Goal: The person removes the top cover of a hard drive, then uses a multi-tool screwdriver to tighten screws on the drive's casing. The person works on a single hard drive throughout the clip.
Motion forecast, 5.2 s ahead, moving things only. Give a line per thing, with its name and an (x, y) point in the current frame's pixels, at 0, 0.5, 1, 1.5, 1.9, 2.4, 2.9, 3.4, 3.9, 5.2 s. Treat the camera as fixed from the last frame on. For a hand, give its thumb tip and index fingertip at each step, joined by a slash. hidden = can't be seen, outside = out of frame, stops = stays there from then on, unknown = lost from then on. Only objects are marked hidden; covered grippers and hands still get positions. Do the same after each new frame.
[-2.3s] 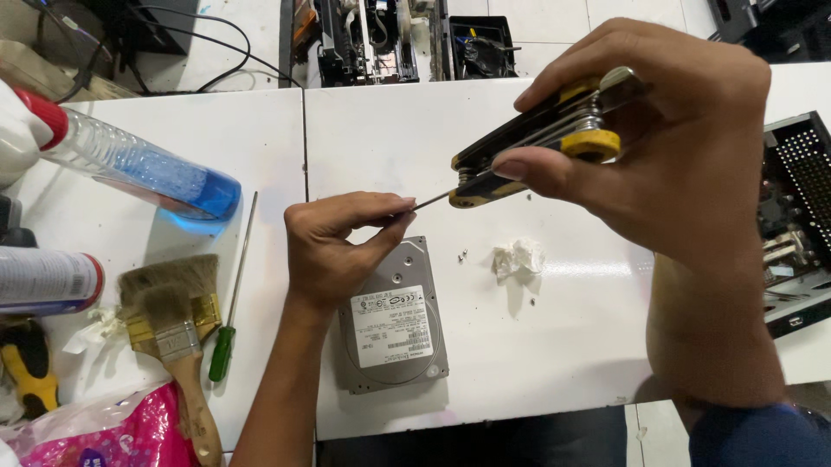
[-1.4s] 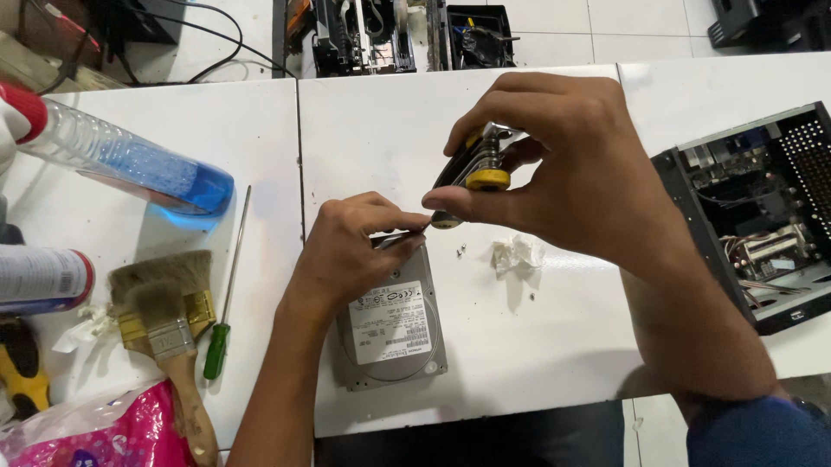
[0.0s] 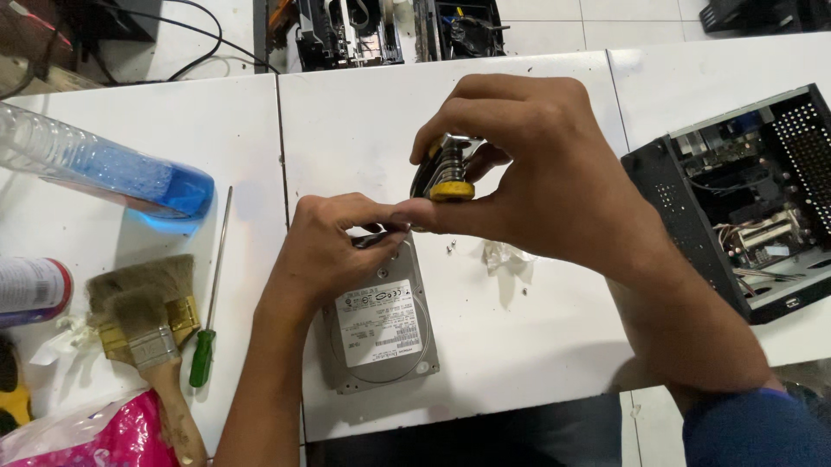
yellow and black folding multi-tool screwdriver: (443, 173) (442, 176) (434, 184) (432, 179) (437, 173) (420, 193) (426, 208) (426, 198) (430, 211) (399, 203)
left hand: (395, 237)/(409, 216) (397, 237)/(424, 214) (392, 237)/(410, 215) (405, 245)/(416, 222) (403, 228)/(396, 232) (432, 260)/(406, 161) (437, 235)/(420, 195) (436, 224)/(429, 130) (441, 234)/(367, 78) (440, 228)/(341, 82)
right hand: (390, 213)/(418, 163) (387, 216)/(418, 166) (380, 229)/(408, 176) (379, 217)/(409, 170) (382, 218)/(385, 99) (386, 243)/(397, 154) (364, 232)/(386, 178) (381, 234)/(389, 156) (407, 249)/(375, 199) (385, 252)/(365, 173)

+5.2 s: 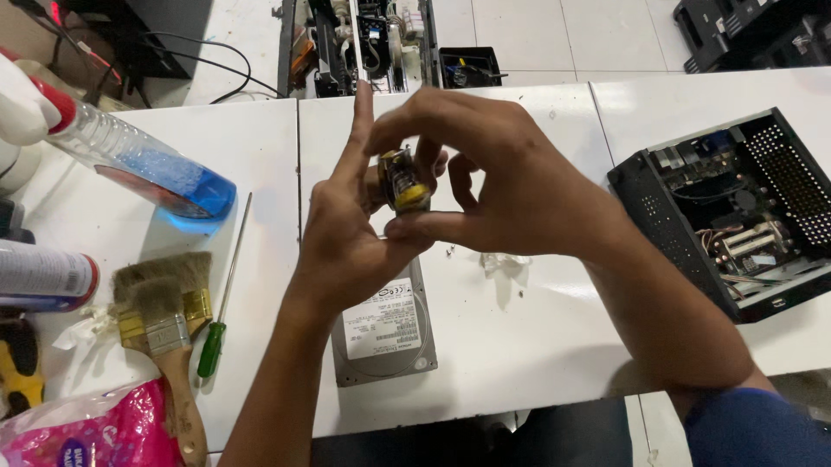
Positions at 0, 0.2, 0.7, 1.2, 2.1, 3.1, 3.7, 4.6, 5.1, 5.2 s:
yellow and black folding multi-tool screwdriver: (403, 182) (415, 175) (404, 177) (428, 201) (402, 209) (409, 212) (422, 216) (459, 169) (446, 172) (446, 160)
silver hard drive with white label: (380, 311) (380, 311) (380, 311) (371, 334) (372, 333) (372, 333) (367, 332) (413, 302) stops
left hand: (438, 214)/(357, 88) (412, 195)/(367, 89) (427, 212)/(348, 90) (450, 239)/(398, 100) (407, 227)/(386, 133) (427, 235)/(391, 192) (418, 353)/(392, 242) (427, 262)/(416, 219) (416, 253)/(412, 224) (406, 256)/(414, 220)
right hand: (389, 229)/(374, 150) (368, 221)/(392, 155) (391, 215)/(402, 165) (383, 256)/(391, 200) (354, 245)/(415, 197) (371, 241)/(383, 193) (389, 234)/(397, 207) (395, 200)/(370, 154) (402, 237)/(388, 158) (381, 200)/(411, 172)

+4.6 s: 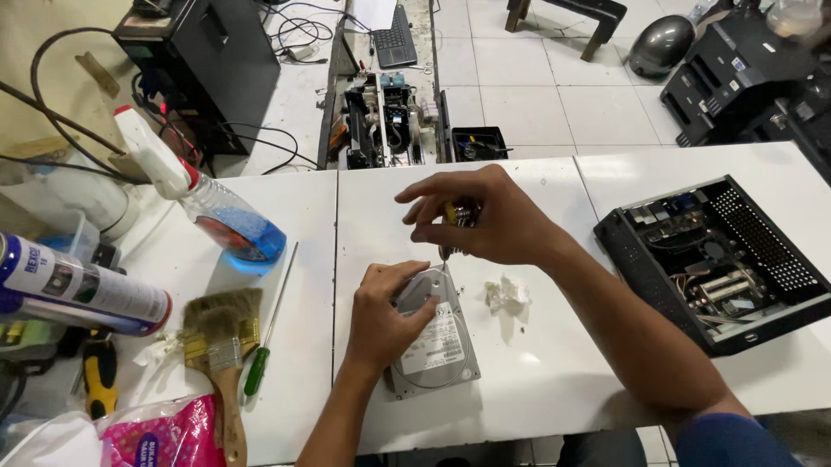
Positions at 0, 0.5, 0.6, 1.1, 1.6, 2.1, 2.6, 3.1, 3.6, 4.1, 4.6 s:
yellow and black folding multi-tool screwdriver: (458, 218) (450, 221) (450, 213) (433, 213) (457, 200) (492, 209) (466, 217) (449, 210) (486, 216) (463, 223) (460, 232)
left hand: (438, 299)/(429, 263) (428, 292)/(426, 267) (420, 294)/(427, 264) (416, 295)/(423, 261) (418, 296)/(425, 264) (420, 293)/(427, 263) stops
right hand: (413, 240)/(395, 207) (417, 269)/(408, 211) (402, 241)/(424, 221) (428, 226)/(400, 211) (411, 209)/(410, 177) (481, 174)/(484, 187) (418, 226)/(450, 205) (463, 193)/(434, 192) (434, 216)/(467, 223) (474, 194)/(427, 184) (486, 204)/(442, 213)

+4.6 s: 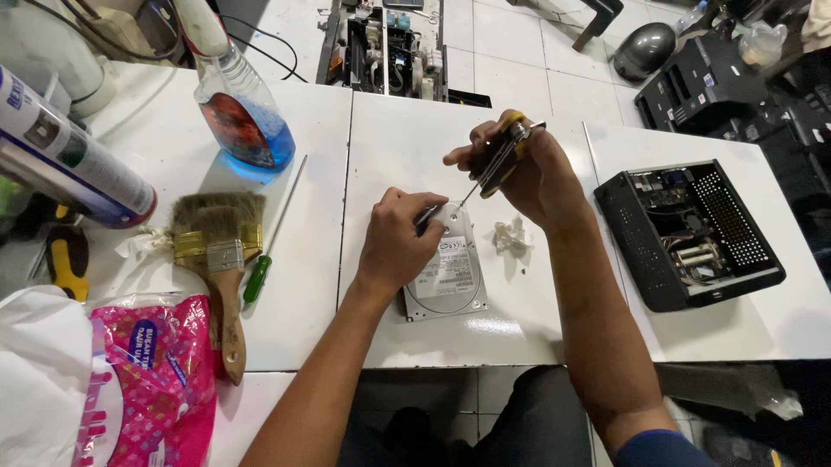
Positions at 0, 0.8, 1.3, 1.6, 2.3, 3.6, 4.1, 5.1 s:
yellow and black folding multi-tool screwdriver: (504, 156) (492, 127) (511, 152) (507, 139) (505, 131) (508, 168) (508, 154) (509, 133)
left hand: (435, 219)/(447, 201) (469, 234)/(459, 217) (467, 233)/(456, 215) (455, 226)/(441, 210) (446, 226)/(438, 198) (458, 214)/(442, 200) stops
right hand: (541, 127)/(487, 135) (479, 122)/(470, 118) (522, 125)/(513, 128) (554, 111)/(486, 106) (482, 149)/(512, 133) (530, 169)/(485, 153) (552, 132)/(490, 127) (551, 105)/(507, 98)

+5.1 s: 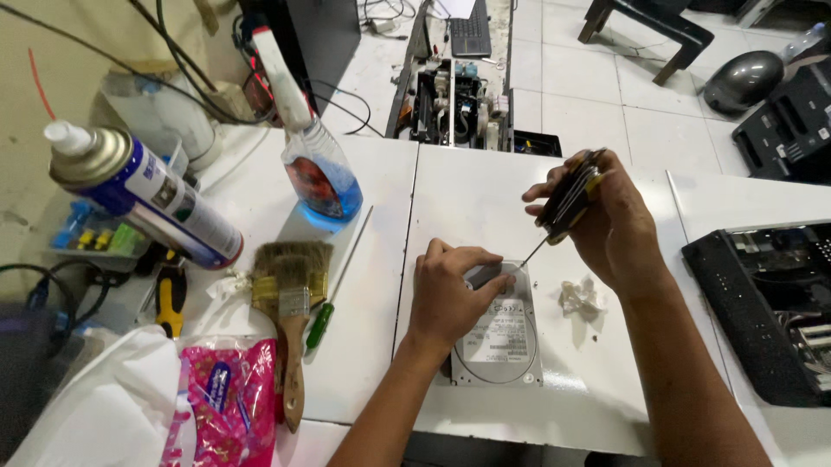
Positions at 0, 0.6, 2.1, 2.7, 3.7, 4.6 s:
yellow and black folding multi-tool screwdriver: (571, 197) (596, 232) (717, 187) (696, 190) (511, 234) (531, 229)
left hand: (512, 278)/(498, 261) (516, 279)/(503, 262) (523, 276)/(525, 280) (521, 241)/(538, 224) (467, 230)/(465, 199) (501, 248)/(498, 228)
right hand: (619, 172)/(570, 162) (557, 212)/(590, 213) (727, 141)/(728, 166) (704, 143)/(713, 168) (485, 235)/(478, 222) (504, 240)/(509, 234)

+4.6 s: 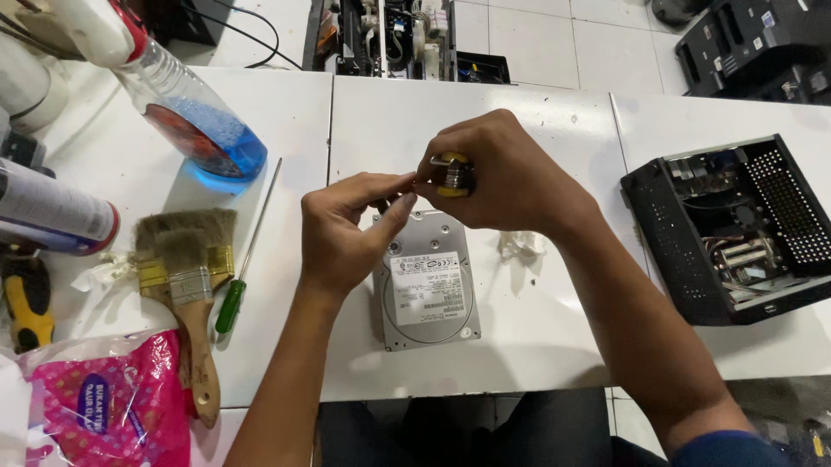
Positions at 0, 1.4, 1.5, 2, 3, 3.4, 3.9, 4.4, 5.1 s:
yellow and black folding multi-tool screwdriver: (453, 175) (533, 135) (538, 131) (540, 134) (481, 145) (477, 140) (474, 143) (496, 159) (505, 200)
left hand: (423, 199)/(418, 176) (434, 205)/(433, 200) (435, 206)/(433, 203) (437, 209)/(435, 207) (448, 235)/(442, 223) (442, 230)/(440, 225) (450, 228)/(448, 217) (446, 222)/(444, 231) (488, 235)/(486, 205)
right hand: (424, 191)/(428, 185) (490, 93)/(505, 101) (499, 88)/(514, 98) (502, 88)/(517, 94) (420, 140)/(440, 146) (421, 141)/(435, 151) (421, 142)/(434, 151) (481, 157)/(449, 124) (506, 218)/(452, 170)

